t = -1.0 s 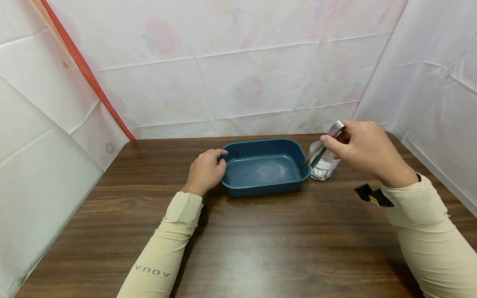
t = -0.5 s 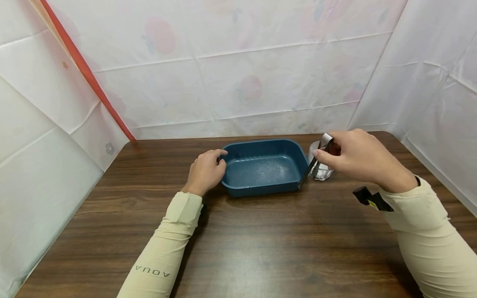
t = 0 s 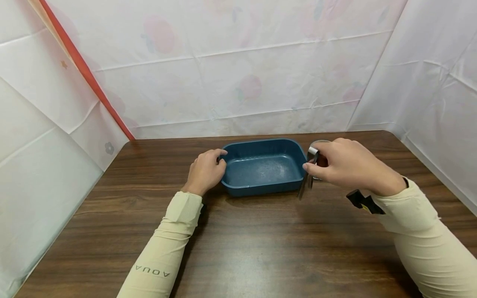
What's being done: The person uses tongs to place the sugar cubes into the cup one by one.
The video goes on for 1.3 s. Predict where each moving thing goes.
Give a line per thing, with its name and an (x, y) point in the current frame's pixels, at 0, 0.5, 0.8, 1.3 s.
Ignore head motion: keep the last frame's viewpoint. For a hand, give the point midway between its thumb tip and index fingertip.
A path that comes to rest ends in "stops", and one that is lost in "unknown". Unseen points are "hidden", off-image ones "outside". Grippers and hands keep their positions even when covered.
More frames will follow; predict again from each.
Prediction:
metal tongs: (307, 175) (306, 191) (302, 197) (293, 205)
right hand: (307, 167) (303, 182) (297, 186) (280, 195)

